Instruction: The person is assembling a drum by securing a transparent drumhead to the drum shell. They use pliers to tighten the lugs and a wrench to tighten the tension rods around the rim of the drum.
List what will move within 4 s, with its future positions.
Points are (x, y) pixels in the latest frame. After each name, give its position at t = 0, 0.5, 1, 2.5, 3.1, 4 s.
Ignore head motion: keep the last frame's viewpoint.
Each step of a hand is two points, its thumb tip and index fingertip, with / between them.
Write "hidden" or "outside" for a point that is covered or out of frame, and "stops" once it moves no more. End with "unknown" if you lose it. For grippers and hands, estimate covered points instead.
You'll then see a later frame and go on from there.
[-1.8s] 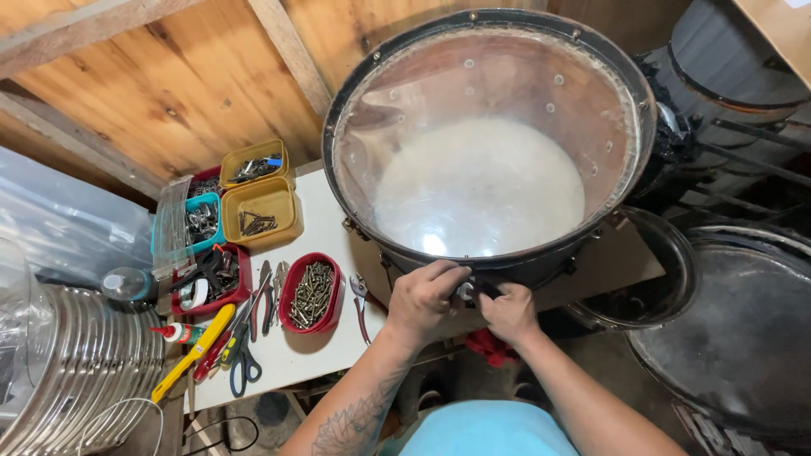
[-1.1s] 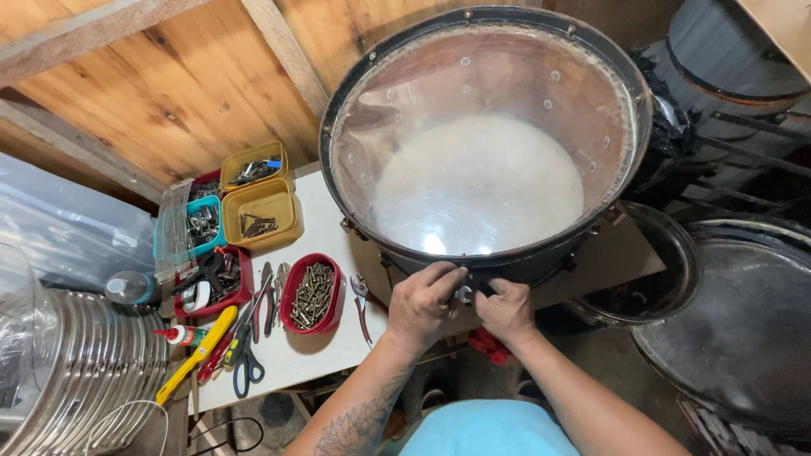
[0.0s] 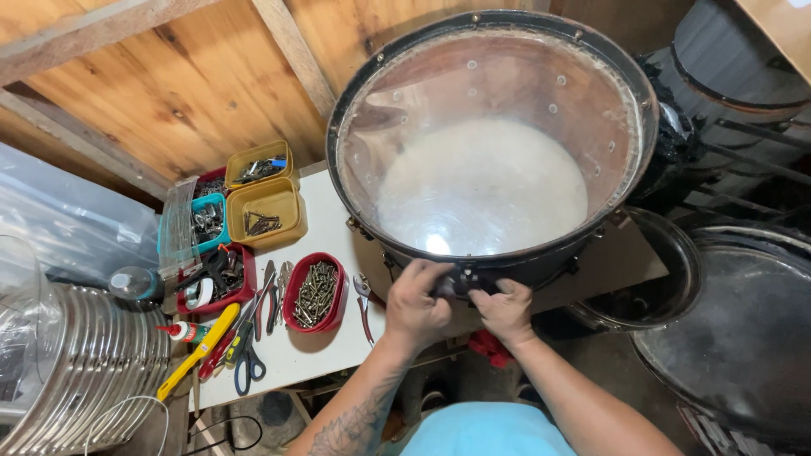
silver combination wrench: (445, 288) (434, 287) (415, 309) hidden hidden (279, 281)
left hand: (440, 297)/(453, 268) (446, 289)/(442, 281) (424, 314)/(421, 308) (289, 296)/(282, 292) (283, 308)/(290, 293) (288, 288)/(283, 277)
right hand: (478, 287)/(483, 292) (476, 290)/(484, 290) (471, 286)/(475, 283) (468, 272)/(480, 283) (472, 275)/(486, 283) (483, 282)/(490, 284)

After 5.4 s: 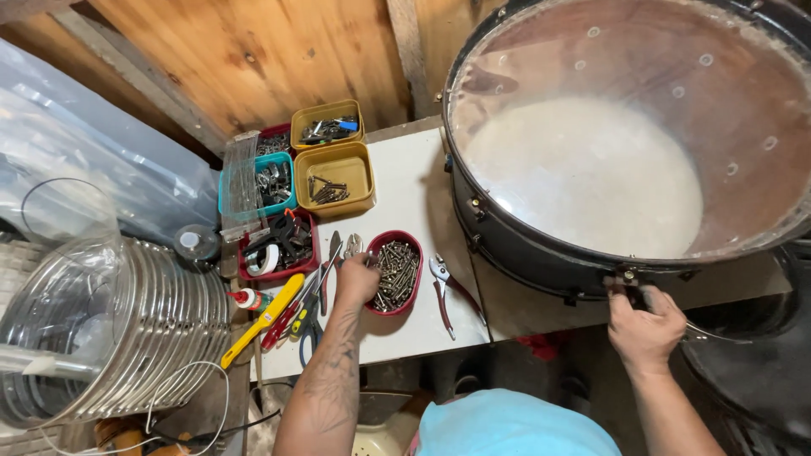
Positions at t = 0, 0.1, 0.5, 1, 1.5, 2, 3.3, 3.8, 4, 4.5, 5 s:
silver combination wrench: (370, 262) (358, 284) (358, 293) (458, 263) (632, 291) hidden (687, 292) (653, 290) (660, 293) (658, 292) (665, 290)
black-handled pliers: (636, 296) (635, 296) (635, 294) (636, 297) (648, 297) (640, 296) (673, 302) (681, 294) (657, 297) (637, 291) (626, 289)
long metal screw: hidden (363, 261) (363, 261) (464, 267) (455, 259) (445, 250) hidden hidden hidden hidden hidden
left hand: (380, 272)/(379, 261) (373, 269)/(370, 257) (366, 267)/(369, 255) (469, 274)/(474, 264) (629, 288)/(614, 278) (450, 250)/(441, 257) (694, 287)/(702, 266) (663, 282)/(669, 266) (673, 284)/(683, 273) (644, 297)/(665, 281) (648, 298)/(670, 280)
right hand: (619, 281)/(620, 293) (610, 280)/(624, 292) (607, 273)/(626, 301) (620, 284)/(629, 289) (627, 281)/(631, 282) (632, 303)/(637, 292) (657, 300)/(657, 290) (651, 288)/(667, 278) (640, 297)/(656, 289) (633, 300)/(635, 297) (621, 294)/(619, 290)

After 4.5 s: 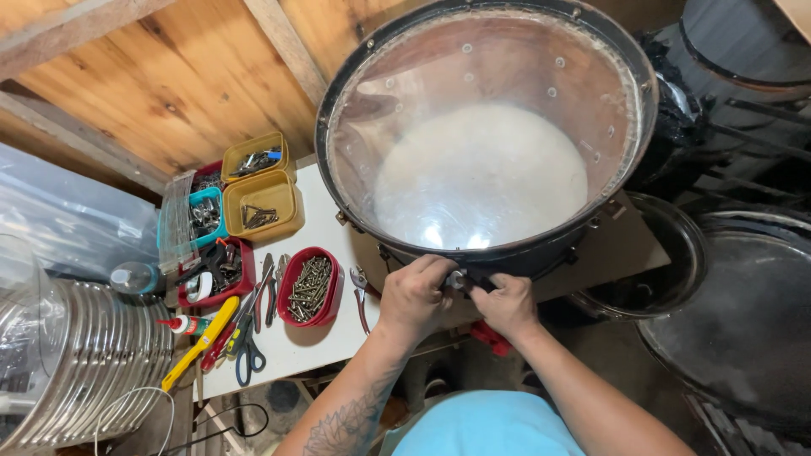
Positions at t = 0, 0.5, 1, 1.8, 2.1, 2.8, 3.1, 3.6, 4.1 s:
silver combination wrench: (455, 280) (458, 278) (452, 276) (416, 274) (436, 277) (486, 307) (493, 302) (463, 318) (419, 276)
left hand: (447, 286)/(456, 270) (449, 286)/(458, 269) (445, 288)/(454, 268) (425, 281)/(424, 274) (439, 286)/(444, 282) (466, 277)/(468, 280) (470, 276)/(471, 279) (461, 280)/(459, 281) (425, 284)/(423, 276)
right hand: (480, 290)/(482, 286) (474, 285)/(471, 282) (470, 285)/(469, 284) (463, 283)/(472, 283) (467, 283)/(473, 285) (486, 284)/(486, 290) (485, 290)/(480, 292) (478, 279)/(482, 288) (457, 283)/(468, 295)

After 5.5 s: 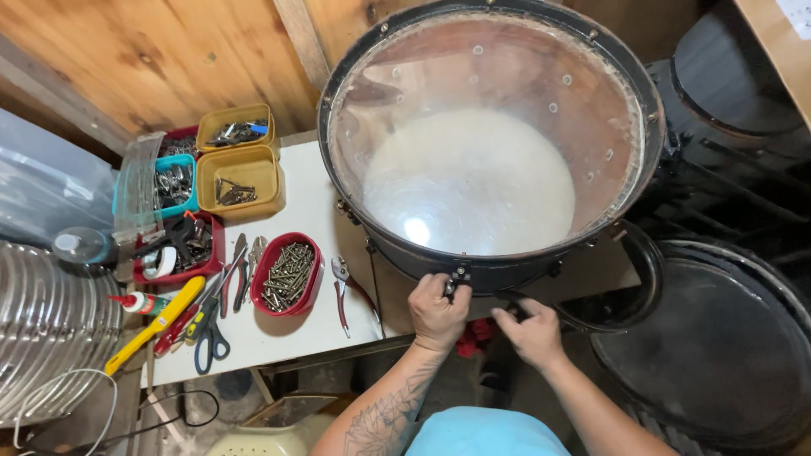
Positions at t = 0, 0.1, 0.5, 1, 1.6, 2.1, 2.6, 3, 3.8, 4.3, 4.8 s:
silver combination wrench: (450, 286) (448, 288) (455, 292) (439, 309) (493, 320) (508, 299) (465, 287) (454, 270) (382, 299) (457, 280) (455, 277)
black-handled pliers: (516, 308) (525, 309) (564, 299) (498, 292) (483, 286) (479, 287) (475, 288) (479, 286) (474, 283) (482, 288) (485, 283)
left hand: (458, 285)/(453, 289) (462, 286)/(451, 291) (454, 290)/(458, 290) (458, 310)/(441, 297) (481, 287)/(471, 287) (481, 276)/(475, 281) (471, 291)/(464, 287) (450, 281)/(441, 273) (390, 309)/(387, 301) (470, 283)/(455, 271) (460, 284)/(455, 271)
right hand: (499, 313)/(508, 313) (511, 314)/(520, 307) (542, 297)/(540, 282) (480, 293)/(481, 298) (470, 292)/(472, 292) (465, 303)/(465, 304) (464, 293)/(468, 294) (460, 284)/(468, 287) (463, 293)/(472, 288) (472, 290)/(475, 295) (470, 286)/(482, 291)

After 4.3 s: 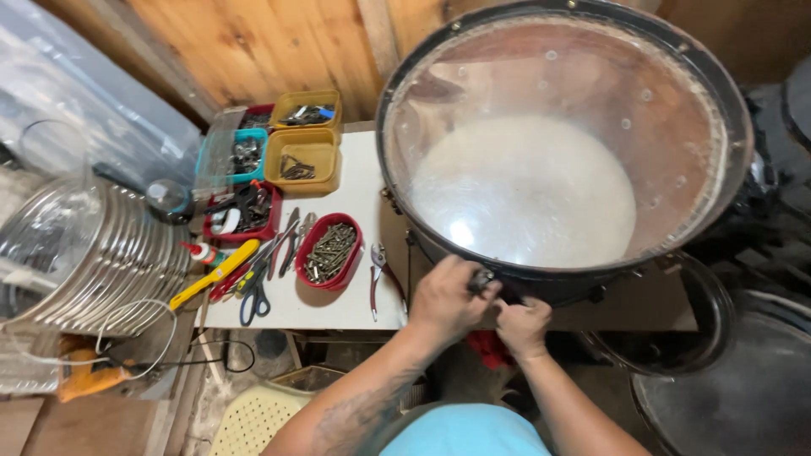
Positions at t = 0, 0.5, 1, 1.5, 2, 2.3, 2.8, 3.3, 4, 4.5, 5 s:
left hand: (493, 287)/(481, 273) (483, 286)/(480, 272) (476, 288)/(476, 275) (485, 279)/(473, 274) (489, 279)/(479, 277) (493, 281)/(481, 277) (490, 276)/(482, 272) stops

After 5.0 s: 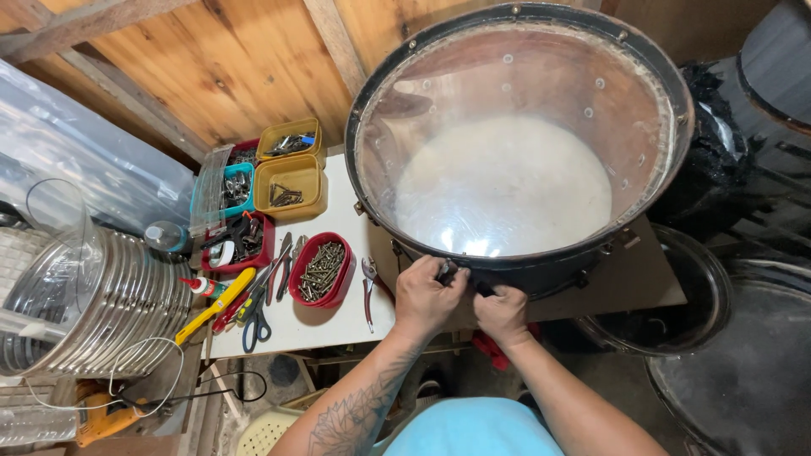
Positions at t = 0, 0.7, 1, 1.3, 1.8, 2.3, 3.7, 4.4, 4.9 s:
silver combination wrench: (446, 272) (445, 274) (445, 274) (448, 277) (446, 276) (447, 279) (479, 317) (449, 273) (448, 276)
left hand: (463, 270)/(453, 272) (462, 271)/(453, 271) (465, 270)/(455, 273) (463, 271)/(454, 267) (459, 273)/(451, 269) (461, 272)/(455, 268) (477, 278)/(474, 286) (462, 274)/(448, 275) (465, 274)/(449, 269)

